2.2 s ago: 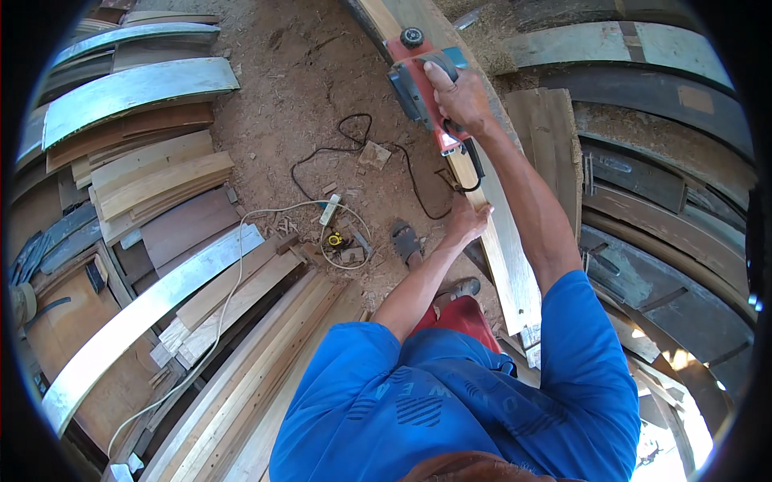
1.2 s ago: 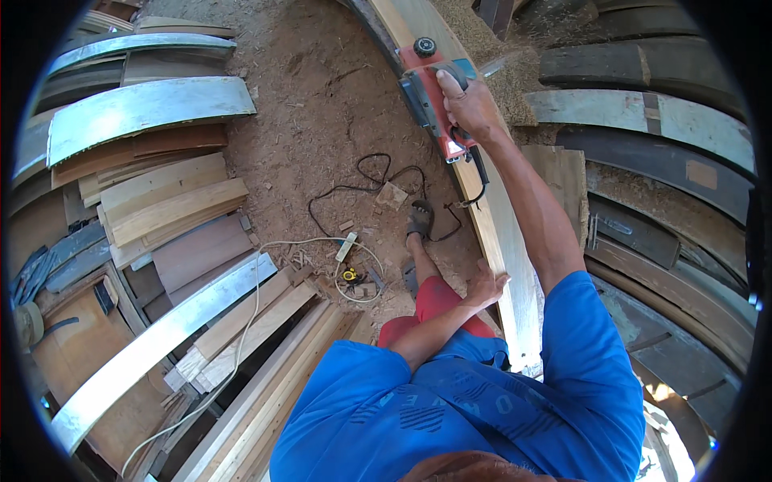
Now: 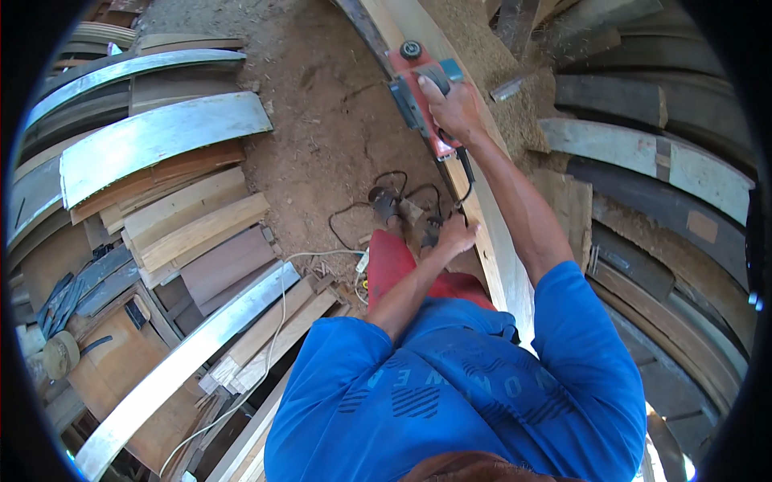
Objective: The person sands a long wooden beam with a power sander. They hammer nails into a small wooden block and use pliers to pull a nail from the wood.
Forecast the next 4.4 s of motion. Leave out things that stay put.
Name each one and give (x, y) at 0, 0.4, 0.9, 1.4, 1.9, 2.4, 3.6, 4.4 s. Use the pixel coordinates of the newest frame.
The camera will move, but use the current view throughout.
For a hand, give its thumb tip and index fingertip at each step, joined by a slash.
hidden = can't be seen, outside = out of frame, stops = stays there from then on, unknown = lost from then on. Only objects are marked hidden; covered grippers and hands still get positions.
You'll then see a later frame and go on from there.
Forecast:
red and teal electric planer: (425, 96) (412, 69) (396, 35) (376, 8) outside outside outside outside
left hand: (478, 225)/(460, 223) (480, 224)/(461, 222) (469, 190)/(455, 188) (465, 190)/(453, 188) (439, 122)/(426, 127) (436, 118)/(422, 126) (365, 1)/(355, 15) outside/(356, 13)
right hand: (419, 79)/(434, 100) (406, 55)/(418, 66) (391, 21)/(405, 37) outside/(387, 9) outside outside outside outside

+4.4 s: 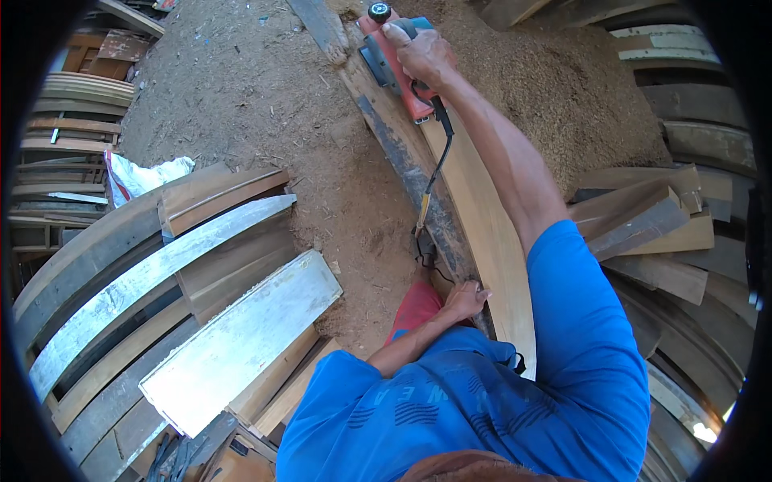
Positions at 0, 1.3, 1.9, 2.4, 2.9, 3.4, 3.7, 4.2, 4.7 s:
red and teal electric planer: (399, 60) (504, 465) (411, 473) (447, 481) (484, 478) (481, 480) (479, 479) (471, 480) outside
left hand: (490, 291)/(474, 292) (474, 303)/(524, 304) (460, 300)/(513, 302) (487, 387)/(514, 392) (501, 389)/(524, 399) (500, 392)/(523, 401) (502, 397)/(523, 401) (507, 419)/(527, 418) (508, 431)/(523, 433)
right hand: (384, 27)/(403, 55) (501, 440)/(495, 435) (407, 440)/(403, 434) (431, 440)/(424, 434) (467, 445)/(458, 440) (463, 448)/(456, 444) (463, 444)/(456, 440) (465, 445)/(463, 445) (470, 451)/(467, 450)

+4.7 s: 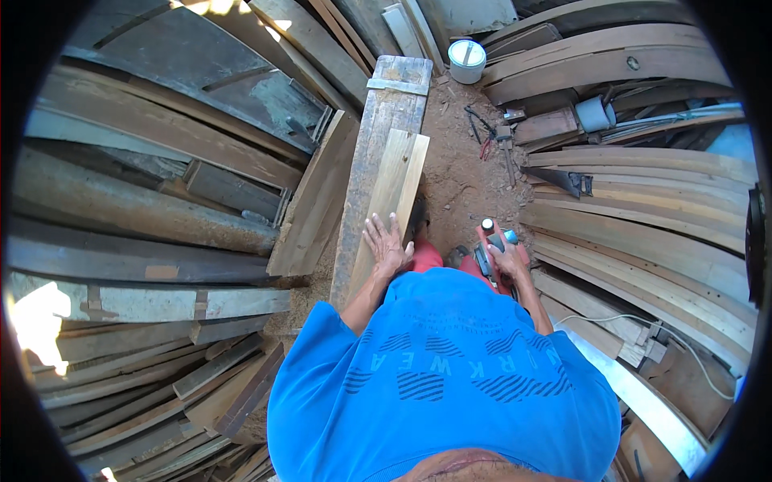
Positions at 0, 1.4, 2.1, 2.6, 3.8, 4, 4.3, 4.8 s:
red and teal electric planer: (496, 253) (509, 182) (499, 189) stops
wooden-handled hammer: (509, 163) (509, 163) (509, 163) (509, 163) (512, 156) (511, 179) (488, 220) (478, 207)
left hand: (411, 245)/(391, 212) (363, 178)/(352, 177) (359, 177)/(345, 173) (354, 178)/(337, 180) (361, 183)/(350, 179) (367, 174)/(356, 171) (387, 173)/(366, 164) (384, 163)/(374, 163)
right hand: (490, 247)/(501, 227) (492, 193)/(501, 188) (494, 208)/(494, 199) (504, 189)/(504, 190) (515, 170)/(520, 172) (507, 188)/(510, 194) (484, 227)/(487, 234) (476, 216)/(480, 226)

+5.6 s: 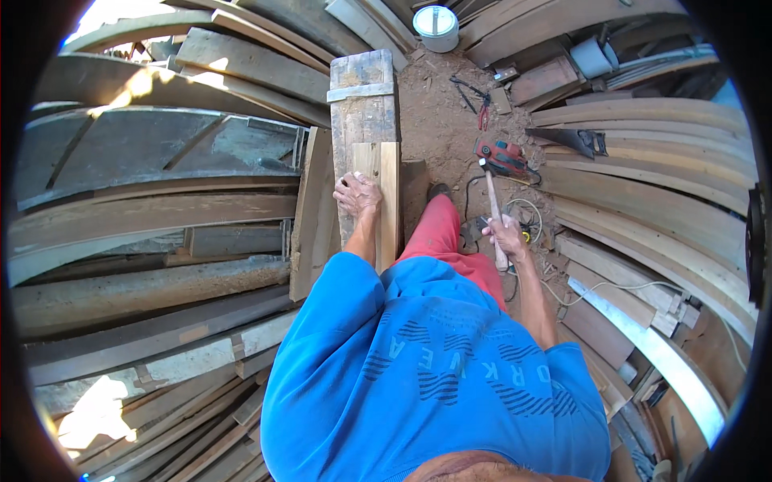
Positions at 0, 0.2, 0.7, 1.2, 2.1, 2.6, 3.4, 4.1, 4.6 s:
wooden-handled hammer: (493, 208) (496, 190) (428, 206) (375, 278) (293, 273) (293, 213) (312, 185) (317, 178) (318, 175)
large dark metal nail: hidden hidden hidden hidden (376, 164) (375, 144) (379, 147) stops
left hand: (359, 175)/(352, 177) (357, 174)/(350, 176) (364, 170)/(354, 175) (374, 177)/(361, 162) (368, 153)/(371, 152) (376, 147)/(379, 145) (375, 153)/(379, 152) (379, 151)/(378, 150) (381, 150)/(381, 151)
right hand: (490, 217)/(488, 225) (482, 202)/(477, 211) (433, 196)/(433, 203) (424, 230)/(422, 235) (411, 222)/(426, 219) (411, 201)/(425, 188) (404, 183)/(400, 153) (404, 169)/(409, 140) (405, 166)/(415, 138)

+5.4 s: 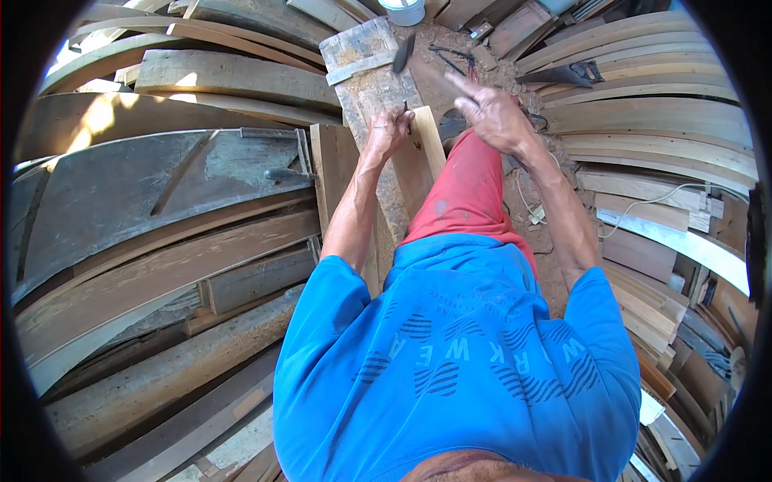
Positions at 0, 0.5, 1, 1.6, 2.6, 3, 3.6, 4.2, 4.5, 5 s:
wooden-handled hammer: (449, 87) (448, 101) (460, 133) (476, 146) (495, 112) (472, 114) (468, 120) (484, 95) (481, 91) (481, 100)
large dark metal nail: (405, 110) (411, 109) (409, 106) (415, 149) (411, 108) (415, 111) stops
left hand: (411, 112)/(408, 121) (414, 114)/(411, 121) (414, 105)/(410, 112) (415, 157)/(419, 149) (415, 115)/(413, 117) (421, 116)/(414, 119) stops
right hand: (458, 105)/(451, 77) (458, 108)/(455, 80) (460, 147)/(456, 128) (472, 157)/(470, 139) (496, 138)/(496, 110) (479, 132)/(483, 99) (475, 131)/(475, 105) (486, 113)/(485, 82) (484, 103)/(486, 72) (477, 113)/(479, 87)

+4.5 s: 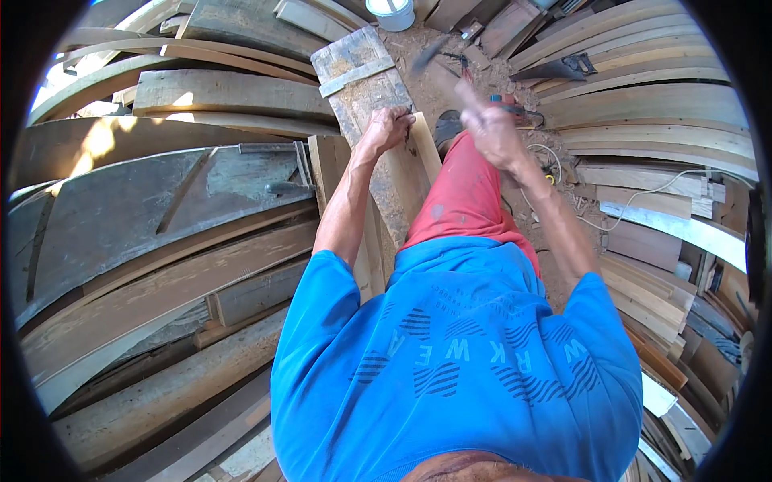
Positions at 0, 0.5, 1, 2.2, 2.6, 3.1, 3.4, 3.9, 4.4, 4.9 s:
wooden-handled hammer: (463, 94) (465, 103) hidden (475, 150) (476, 129) (466, 126) (461, 126) (470, 144) (482, 133) (465, 148)
large dark metal nail: (408, 114) (406, 118) (385, 131) (399, 113) (401, 117) (401, 121) (402, 121) (415, 126) stops
left hand: (409, 117)/(405, 124) (408, 118)/(403, 122) (385, 138)/(389, 134) (397, 113)/(400, 112) (402, 118)/(402, 121) (402, 122)/(403, 124) (405, 125)/(406, 126) (416, 131)/(413, 129) stops
right hand: (467, 106)/(467, 75) (462, 117)/(462, 90) unknown

